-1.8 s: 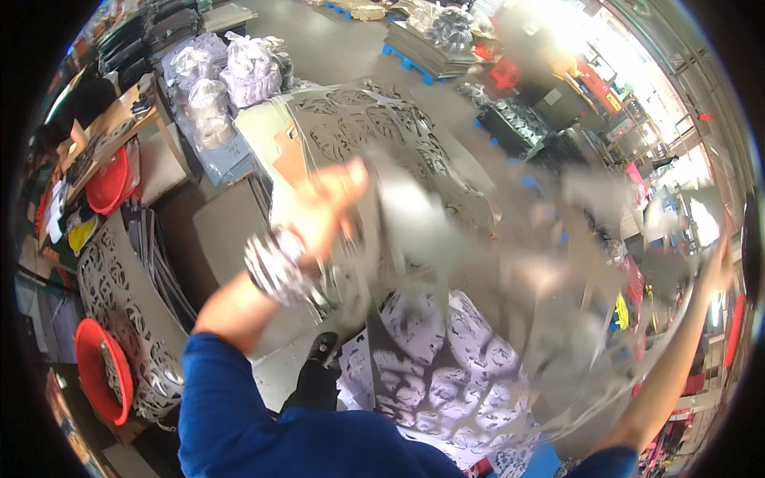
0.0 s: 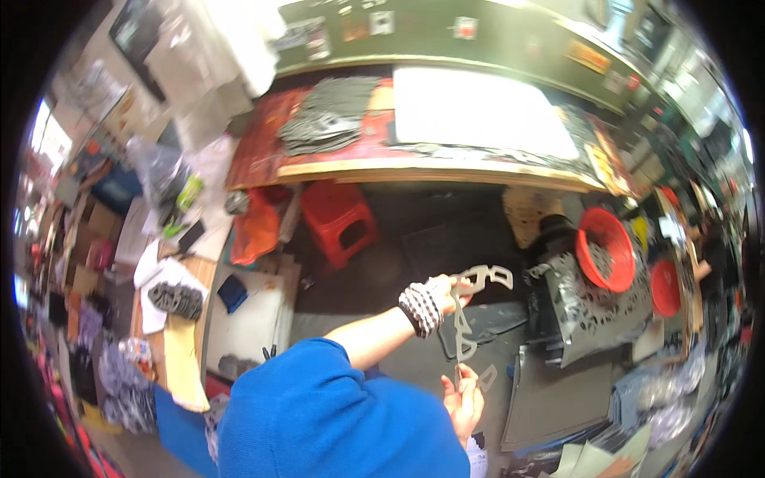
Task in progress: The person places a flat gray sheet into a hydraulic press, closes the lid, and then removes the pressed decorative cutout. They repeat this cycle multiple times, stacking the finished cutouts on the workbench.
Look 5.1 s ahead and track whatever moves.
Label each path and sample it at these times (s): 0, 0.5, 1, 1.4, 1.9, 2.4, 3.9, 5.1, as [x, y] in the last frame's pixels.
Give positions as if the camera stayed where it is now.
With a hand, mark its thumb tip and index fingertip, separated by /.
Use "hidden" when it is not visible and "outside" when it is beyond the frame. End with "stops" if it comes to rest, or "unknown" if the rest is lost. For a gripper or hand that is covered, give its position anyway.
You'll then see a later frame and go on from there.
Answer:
small gray cutout piece: [482, 278] [284, 241] [376, 143] [401, 157] [400, 169] [294, 127] stops
small gray cutout piece: [463, 341] [409, 279] [470, 173] [455, 179] [365, 146] hidden hidden hidden
short stack of gray cutouts: [318, 131] [318, 131] [318, 131] [318, 131] [318, 131] [325, 152] [309, 164] [190, 310]
left hand: [460, 277]/[464, 277] [251, 234]/[256, 231] [359, 144]/[364, 124] [368, 139]/[376, 126] [366, 131]/[380, 126] [291, 138]/[283, 136] [288, 172]/[283, 152] [194, 323]/[197, 317]
right hand: [475, 378]/[462, 384] [423, 267]/[402, 275] [456, 177]/[459, 173] [461, 160]/[464, 156] [387, 136]/[376, 115] [357, 146]/[366, 135] [330, 177]/[341, 153] [214, 294]/[212, 283]

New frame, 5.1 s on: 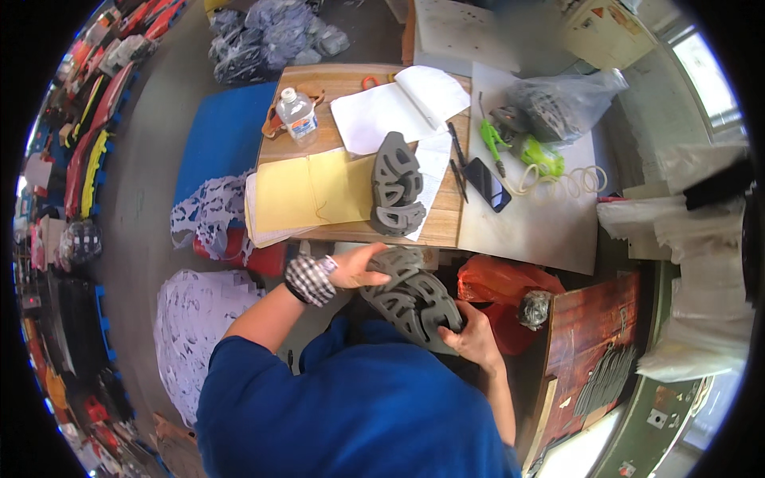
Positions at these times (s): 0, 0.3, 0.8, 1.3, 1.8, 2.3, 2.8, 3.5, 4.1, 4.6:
short stack of gray cutouts: [412, 298] [346, 255] [319, 174] [334, 168] [336, 186] [356, 182] stops
tall stack of gray cutouts: [605, 379] [605, 379] [605, 379] [605, 379] [605, 379] [605, 379] [605, 379] [588, 365] [595, 363] [584, 380]
left hand: [389, 283]/[393, 255] [320, 259]/[326, 228] [312, 174]/[320, 154] [332, 166]/[340, 148] [319, 177]/[318, 167] [319, 172]/[306, 160] [429, 146]/[417, 126] [560, 373]/[553, 368] [585, 375]/[584, 363] [563, 388]/[568, 370]
right hand: [439, 331]/[449, 307] [388, 297]/[392, 264] [351, 223]/[344, 203] [344, 221]/[345, 211] [350, 276]/[350, 250] [419, 309]/[432, 294] [582, 393]/[588, 395] [599, 372]/[604, 369] [598, 378]/[598, 372] [545, 399]/[553, 390]

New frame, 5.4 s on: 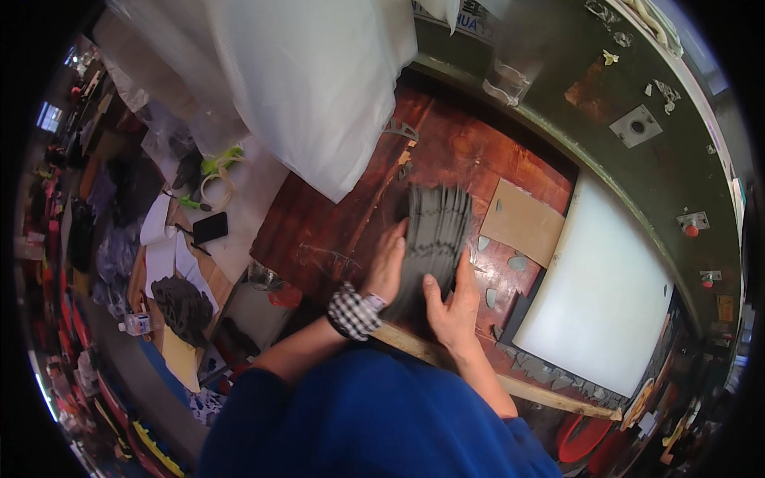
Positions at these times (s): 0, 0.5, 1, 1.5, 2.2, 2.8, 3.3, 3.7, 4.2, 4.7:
tall stack of gray cutouts: [430, 249] [456, 253] [470, 271] [215, 313] [156, 363] [173, 331] [169, 334] hidden hidden hidden
left hand: [397, 239]/[405, 219] [452, 253]/[428, 220] [426, 286]/[417, 246] [249, 348]/[223, 293] [177, 374]/[177, 365] [185, 336]/[184, 337] [156, 346]/[153, 342] [176, 302]/[177, 292] [372, 409]/[383, 414] [435, 444]/[439, 451]
right hand: [435, 277]/[471, 245] [448, 280]/[494, 246] [497, 293]/[486, 255] [260, 338]/[276, 273] [171, 366]/[167, 340] [200, 326]/[201, 312] [233, 342]/[238, 328] [262, 376]/[268, 360] outside outside

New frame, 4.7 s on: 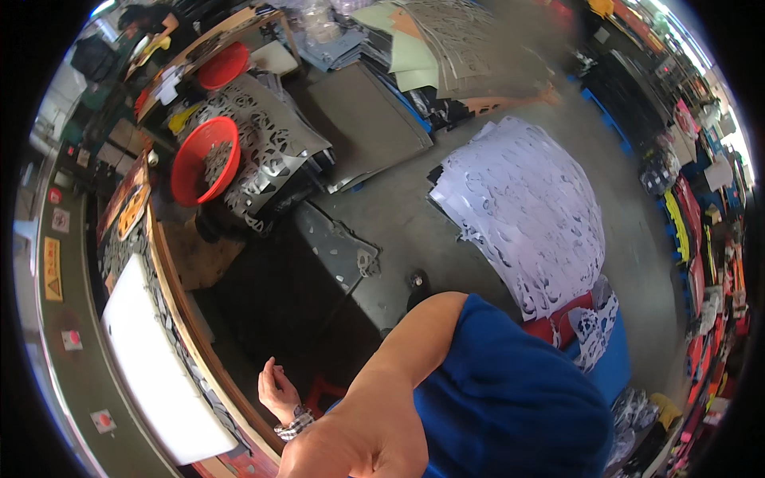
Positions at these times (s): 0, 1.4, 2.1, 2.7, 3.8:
flat plain gray sheet: [362, 122] [362, 122] [362, 122] [354, 127] [338, 102]
left hand: [275, 369]/[273, 358] [349, 95]/[349, 93] [373, 112]/[371, 118] [406, 135]/[406, 138] [357, 118]/[353, 120]
right hand: outside [403, 85]/[404, 77] [430, 52]/[437, 41] [436, 50]/[443, 37] [437, 55]/[441, 40]

